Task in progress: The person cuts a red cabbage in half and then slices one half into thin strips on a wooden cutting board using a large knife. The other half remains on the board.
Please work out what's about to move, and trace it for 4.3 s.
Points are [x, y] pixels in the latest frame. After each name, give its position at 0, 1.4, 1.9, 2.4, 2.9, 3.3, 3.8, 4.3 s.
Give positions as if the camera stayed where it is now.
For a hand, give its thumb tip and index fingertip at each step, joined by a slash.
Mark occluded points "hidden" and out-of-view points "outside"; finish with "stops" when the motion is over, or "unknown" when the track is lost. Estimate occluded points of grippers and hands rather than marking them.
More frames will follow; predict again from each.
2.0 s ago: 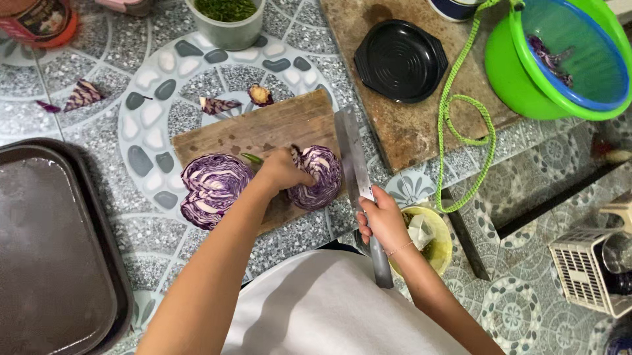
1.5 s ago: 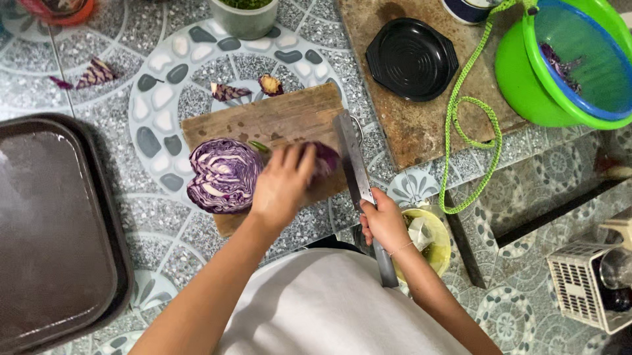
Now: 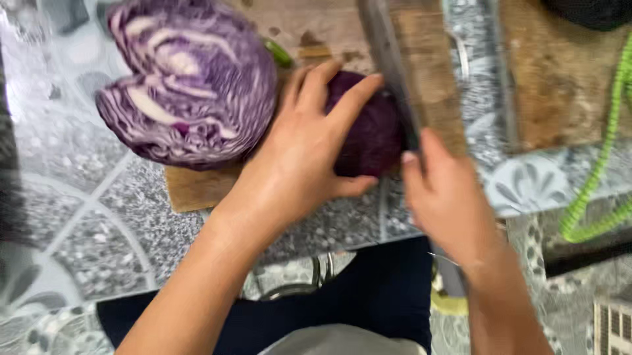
large steel knife: [407, 113] [411, 68] [406, 63] [404, 50] [406, 57] [413, 63] [421, 72] [394, 41]
smaller red cabbage half: [363, 126] [335, 149] [335, 149] [335, 149] [355, 68] [343, 56] [348, 58] [349, 60]
left hand: [361, 186]/[372, 82] [437, 243]/[474, 182] unknown
right hand: [409, 162]/[413, 158] [405, 91]/[403, 95] [402, 95]/[406, 91] [402, 89]/[406, 86] [400, 90]/[402, 93] [410, 90]/[414, 92] [415, 102]/[429, 110] [402, 75]/[407, 81]

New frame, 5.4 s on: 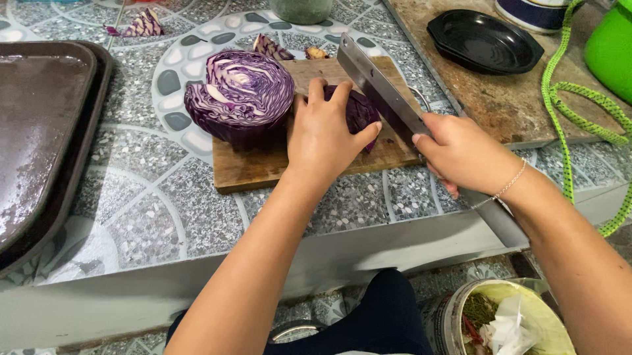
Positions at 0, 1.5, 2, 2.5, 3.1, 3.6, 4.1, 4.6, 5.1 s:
large steel knife: [405, 118] [385, 110] [406, 116] [403, 118] [390, 118] [406, 118] [379, 109] [404, 117] [404, 116]
right hand: [408, 138]/[423, 150] [394, 130]/[405, 141] [408, 137]/[414, 141] [402, 137]/[419, 145] [393, 141]/[400, 144] [408, 141]/[417, 147] [386, 133]/[391, 138] [406, 139]/[415, 144] [408, 138]/[425, 149]

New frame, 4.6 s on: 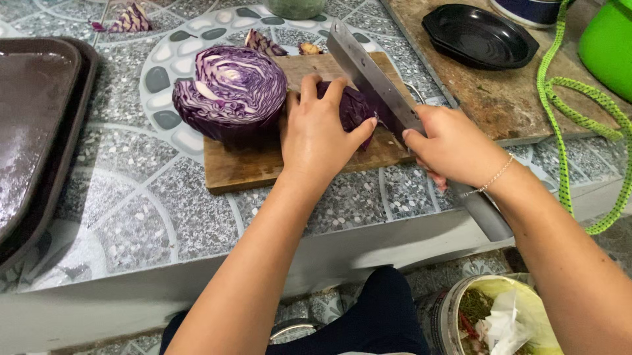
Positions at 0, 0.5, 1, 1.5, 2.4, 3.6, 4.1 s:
large steel knife: [399, 113] [399, 113] [377, 107] [401, 108] [385, 104] [390, 112] [393, 115]
right hand: [401, 135]/[410, 140] [403, 134]/[420, 146] [387, 137]/[383, 137] [401, 133]/[405, 130] [391, 132]/[407, 139] [402, 134]/[397, 119] [398, 134]/[408, 137]

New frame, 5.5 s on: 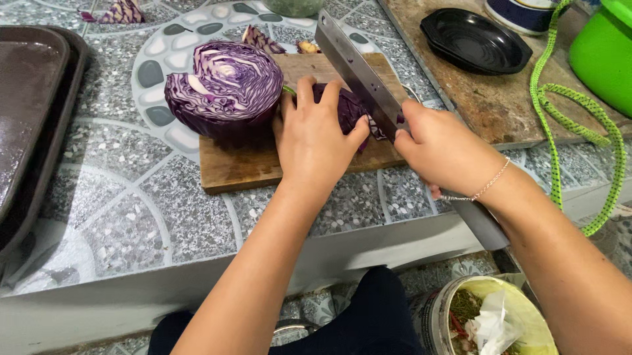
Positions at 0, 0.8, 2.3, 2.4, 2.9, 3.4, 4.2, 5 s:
large steel knife: [386, 110] [383, 115] [364, 112] [366, 110] [367, 118] [385, 115] [395, 114] [360, 107]
left hand: [364, 123]/[338, 87] [364, 120]/[334, 82] [359, 119]/[329, 86] [359, 119]/[329, 86] [356, 115]/[325, 78] [357, 117]/[327, 80] [363, 120]/[333, 87] [359, 120]/[330, 82]
right hand: [391, 134]/[408, 138] [388, 139]/[387, 139] [376, 141]/[377, 138] [377, 143]/[374, 141] [378, 147]/[381, 146] [395, 139]/[393, 136] [398, 138]/[412, 139] [366, 130]/[367, 134]

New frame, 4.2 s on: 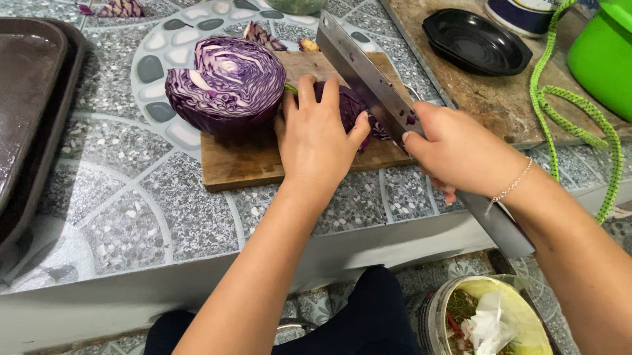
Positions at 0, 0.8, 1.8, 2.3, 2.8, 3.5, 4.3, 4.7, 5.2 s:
large steel knife: [397, 113] [361, 106] [352, 101] [354, 105] [380, 113] [390, 119] [384, 112] [374, 112] [362, 110]
smaller red cabbage half: [335, 113] [331, 113] [316, 118] [316, 118] [327, 113] stops
left hand: [364, 119]/[334, 86] [360, 119]/[332, 81] [568, 250]/[559, 219] [466, 309]/[441, 290] [357, 110]/[328, 77] [361, 114]/[328, 94] [359, 112]/[333, 96] stops
right hand: [399, 137]/[413, 139] [367, 130]/[368, 133] [360, 136]/[365, 135] [362, 135]/[364, 134] [388, 137]/[394, 144] [397, 144]/[403, 143] [382, 132]/[390, 137] [380, 139]/[389, 144] [374, 142]/[374, 138]

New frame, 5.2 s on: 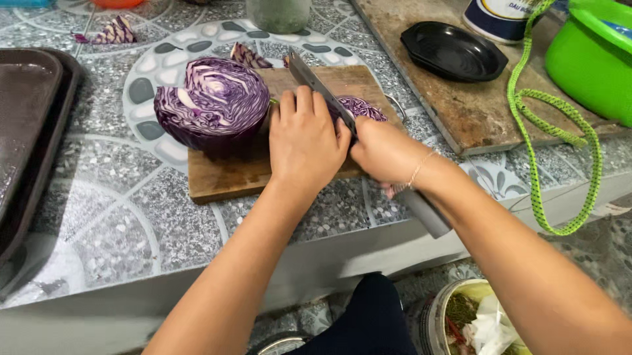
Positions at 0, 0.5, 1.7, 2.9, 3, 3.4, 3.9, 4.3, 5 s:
large steel knife: [348, 120] [358, 141] [374, 127] [357, 119] [370, 133] [365, 139] [373, 121] [376, 121] [385, 120]
left hand: [341, 122]/[318, 110] [341, 122]/[318, 110] [340, 119]/[311, 96] [346, 122]/[326, 99] [347, 121]/[325, 97] [347, 121]/[324, 101] [341, 118]/[318, 99] [343, 119]/[322, 100] [345, 121]/[324, 101]
right hand: [360, 150]/[361, 146] [366, 166]/[371, 164] [382, 153]/[394, 154] [366, 147]/[374, 145] [367, 152]/[379, 151] [369, 164]/[373, 163] [383, 155]/[381, 144] [384, 151]/[386, 146] [392, 152]/[396, 149]

